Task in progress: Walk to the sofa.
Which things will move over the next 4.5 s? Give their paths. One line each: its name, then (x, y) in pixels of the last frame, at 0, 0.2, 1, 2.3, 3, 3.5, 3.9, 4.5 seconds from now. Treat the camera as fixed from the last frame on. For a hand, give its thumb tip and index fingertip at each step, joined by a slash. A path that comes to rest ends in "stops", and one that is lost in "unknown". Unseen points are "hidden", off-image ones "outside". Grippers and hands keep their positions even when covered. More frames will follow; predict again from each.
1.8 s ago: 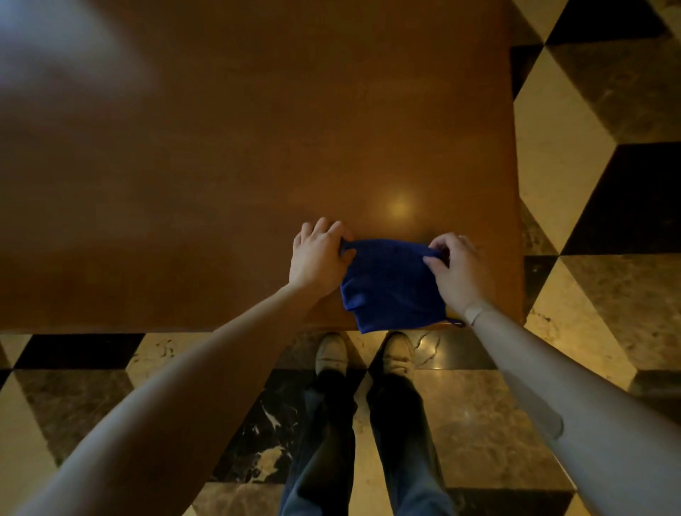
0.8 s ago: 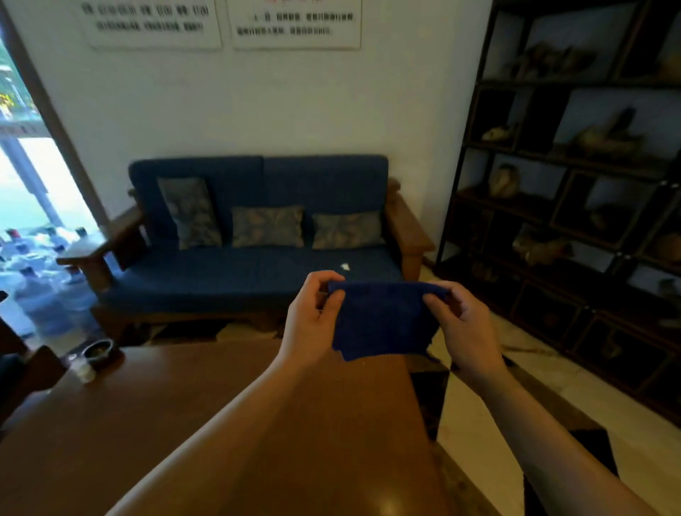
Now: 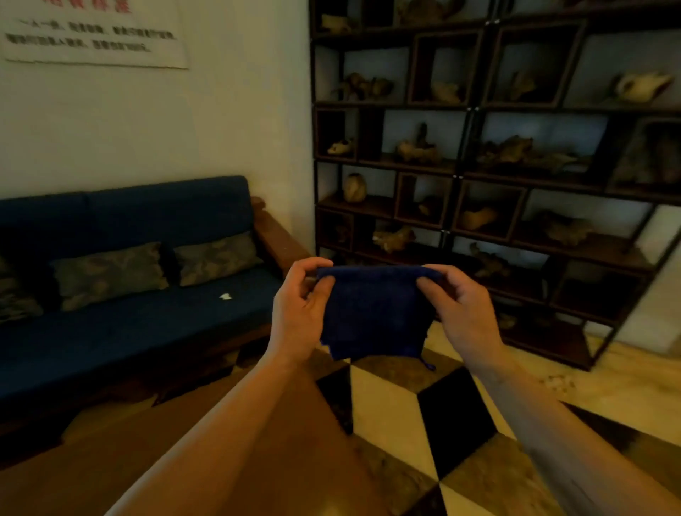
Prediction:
blue cloth: (378, 311) (445, 308) (627, 265) (422, 189) (406, 180) (376, 181) (333, 175) (303, 171)
left hand: (328, 277)/(332, 264) (396, 273)/(401, 260) (572, 238)/(582, 225) (392, 183)/(392, 176) (377, 177)/(377, 170) (350, 177)/(351, 170) (309, 172)/(311, 166) (285, 168)/(285, 164)
right hand: (421, 275)/(414, 268) (489, 278)/(484, 270) (670, 242)/(661, 233) (429, 177)/(427, 174) (407, 170)/(406, 166) (377, 171)/(374, 169) (337, 168)/(334, 165) (309, 165)/(307, 163)

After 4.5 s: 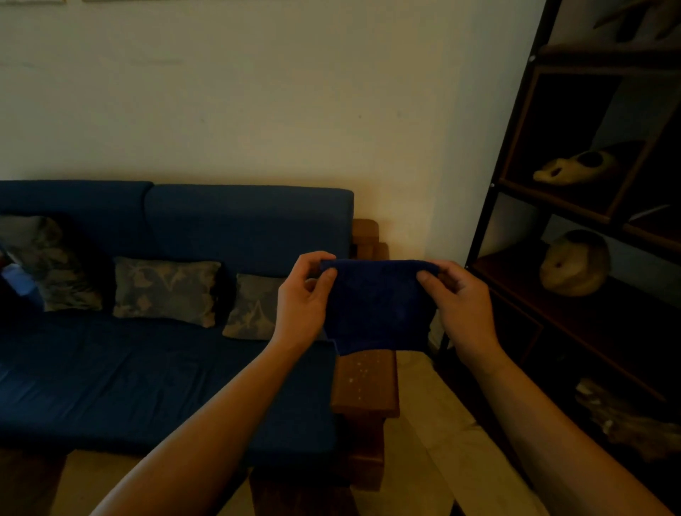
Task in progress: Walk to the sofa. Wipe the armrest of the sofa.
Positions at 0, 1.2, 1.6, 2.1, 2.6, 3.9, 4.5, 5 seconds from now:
blue cloth: (380, 304) (370, 319) (367, 378) (364, 384) (370, 319) (375, 303) (370, 290) (378, 323)
left hand: (332, 268)/(336, 257) (343, 307)/(345, 298) (341, 361)/(342, 355) (380, 400)/(378, 377) (383, 325)/(378, 312) (382, 307)/(389, 297) (371, 294)/(383, 288) unknown
right hand: (423, 270)/(416, 263) (391, 307)/(388, 306) (384, 365)/(385, 366) (386, 350)/(395, 346) (389, 350)/(404, 346) (383, 304)/(397, 302) (374, 303)/(389, 299) (378, 296)/(392, 295)

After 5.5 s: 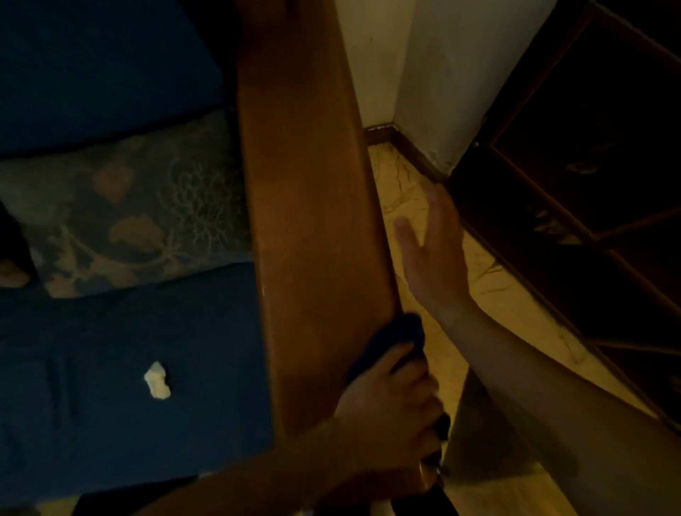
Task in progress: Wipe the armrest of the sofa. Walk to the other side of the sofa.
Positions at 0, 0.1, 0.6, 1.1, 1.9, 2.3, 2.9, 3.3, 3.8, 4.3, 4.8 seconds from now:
blue cloth: (399, 383) (398, 424) (300, 448) (274, 159) (360, 469) outside hidden hidden hidden hidden hidden
left hand: (427, 394)/(426, 370) (415, 474)/(429, 437) (268, 401)/(236, 364) (301, 173)/(281, 139) (324, 433)/(322, 395) outside unknown
right hand: (400, 208)/(425, 168) (358, 255)/(367, 209) (308, 276)/(315, 232) (313, 243)/(331, 200) (389, 444)/(395, 417) (414, 515)/(405, 508) unknown

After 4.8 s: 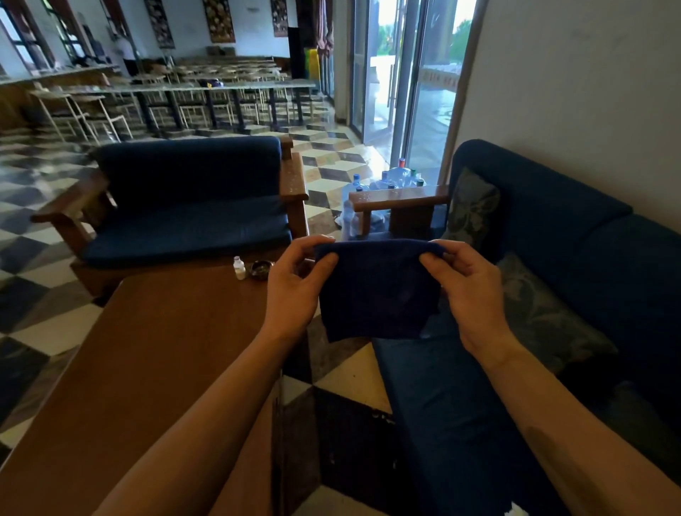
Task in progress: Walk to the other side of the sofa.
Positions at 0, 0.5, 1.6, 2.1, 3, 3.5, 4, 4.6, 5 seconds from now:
blue cloth: (378, 288) (382, 237) (322, 165) (321, 150) (314, 124) (316, 118) (345, 111) (377, 118) (381, 128)
left hand: (330, 260)/(332, 241) (345, 218)/(348, 204) (301, 156)/(303, 147) (304, 141)/(305, 135) (302, 119)/(301, 115) (306, 112)/(305, 110) (337, 107)/(336, 102) (376, 116)/(376, 110) (383, 125)/(383, 119)
right hand: (424, 256)/(426, 244) (415, 214)/(413, 207) (341, 156)/(340, 150) (337, 140)/(336, 134) (327, 118)/(325, 112) (329, 112)/(328, 108) (357, 107)/(357, 103) (387, 115)/(387, 112) (390, 127)/(391, 124)

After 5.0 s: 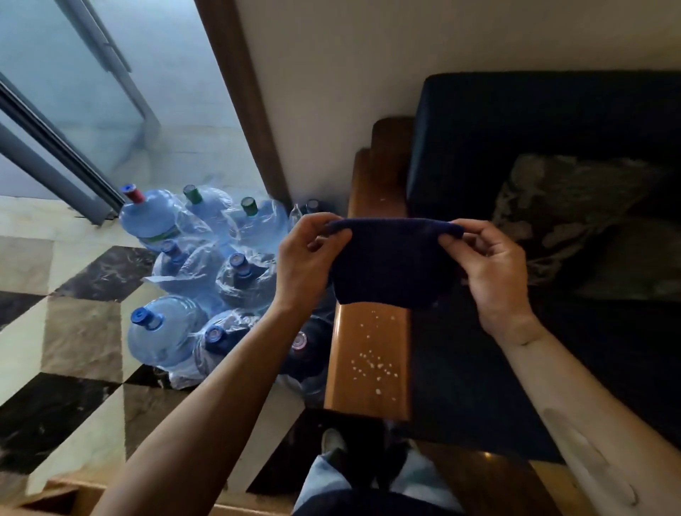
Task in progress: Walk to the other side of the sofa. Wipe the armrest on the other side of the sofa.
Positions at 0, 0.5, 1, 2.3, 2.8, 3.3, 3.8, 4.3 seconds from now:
blue cloth: (394, 262) (375, 384) (375, 385) (382, 301) (388, 222) (390, 235) (358, 153) (382, 358)
left hand: (345, 236)/(343, 222) (342, 368)/(342, 360) (379, 398)/(377, 370) (388, 320)/(393, 294) (392, 223)/(395, 207) (387, 243)/(394, 227) (368, 185)/(364, 176) (381, 364)/(392, 343)
right hand: (443, 235)/(444, 224) (402, 367)/(402, 360) (400, 354)/(405, 340) (405, 276)/(415, 265) (384, 249)/(402, 237) (380, 252)/(399, 240) (373, 252)/(389, 241) (407, 247)/(412, 239)

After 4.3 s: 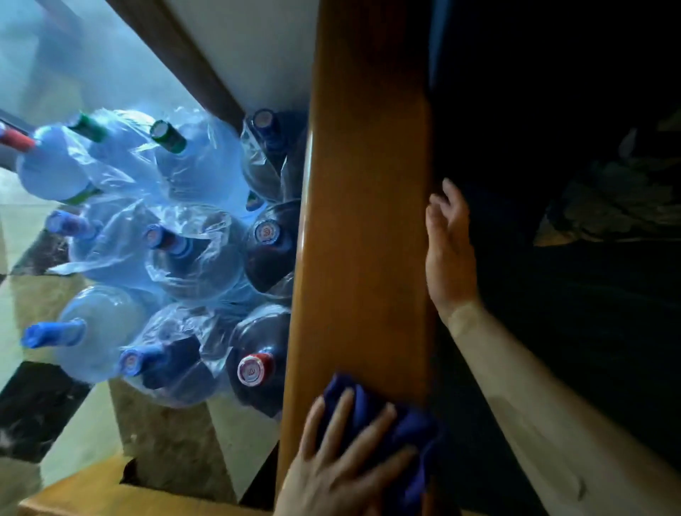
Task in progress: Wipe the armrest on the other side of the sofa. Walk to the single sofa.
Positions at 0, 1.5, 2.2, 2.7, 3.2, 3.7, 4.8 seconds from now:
blue cloth: (378, 447) (322, 445) outside hidden hidden hidden hidden
left hand: (377, 461)/(399, 411) (337, 452)/(314, 402) (318, 479)/(315, 444) unknown
right hand: (429, 211)/(443, 184) (364, 480)/(383, 424) (373, 513)/(388, 502) unknown

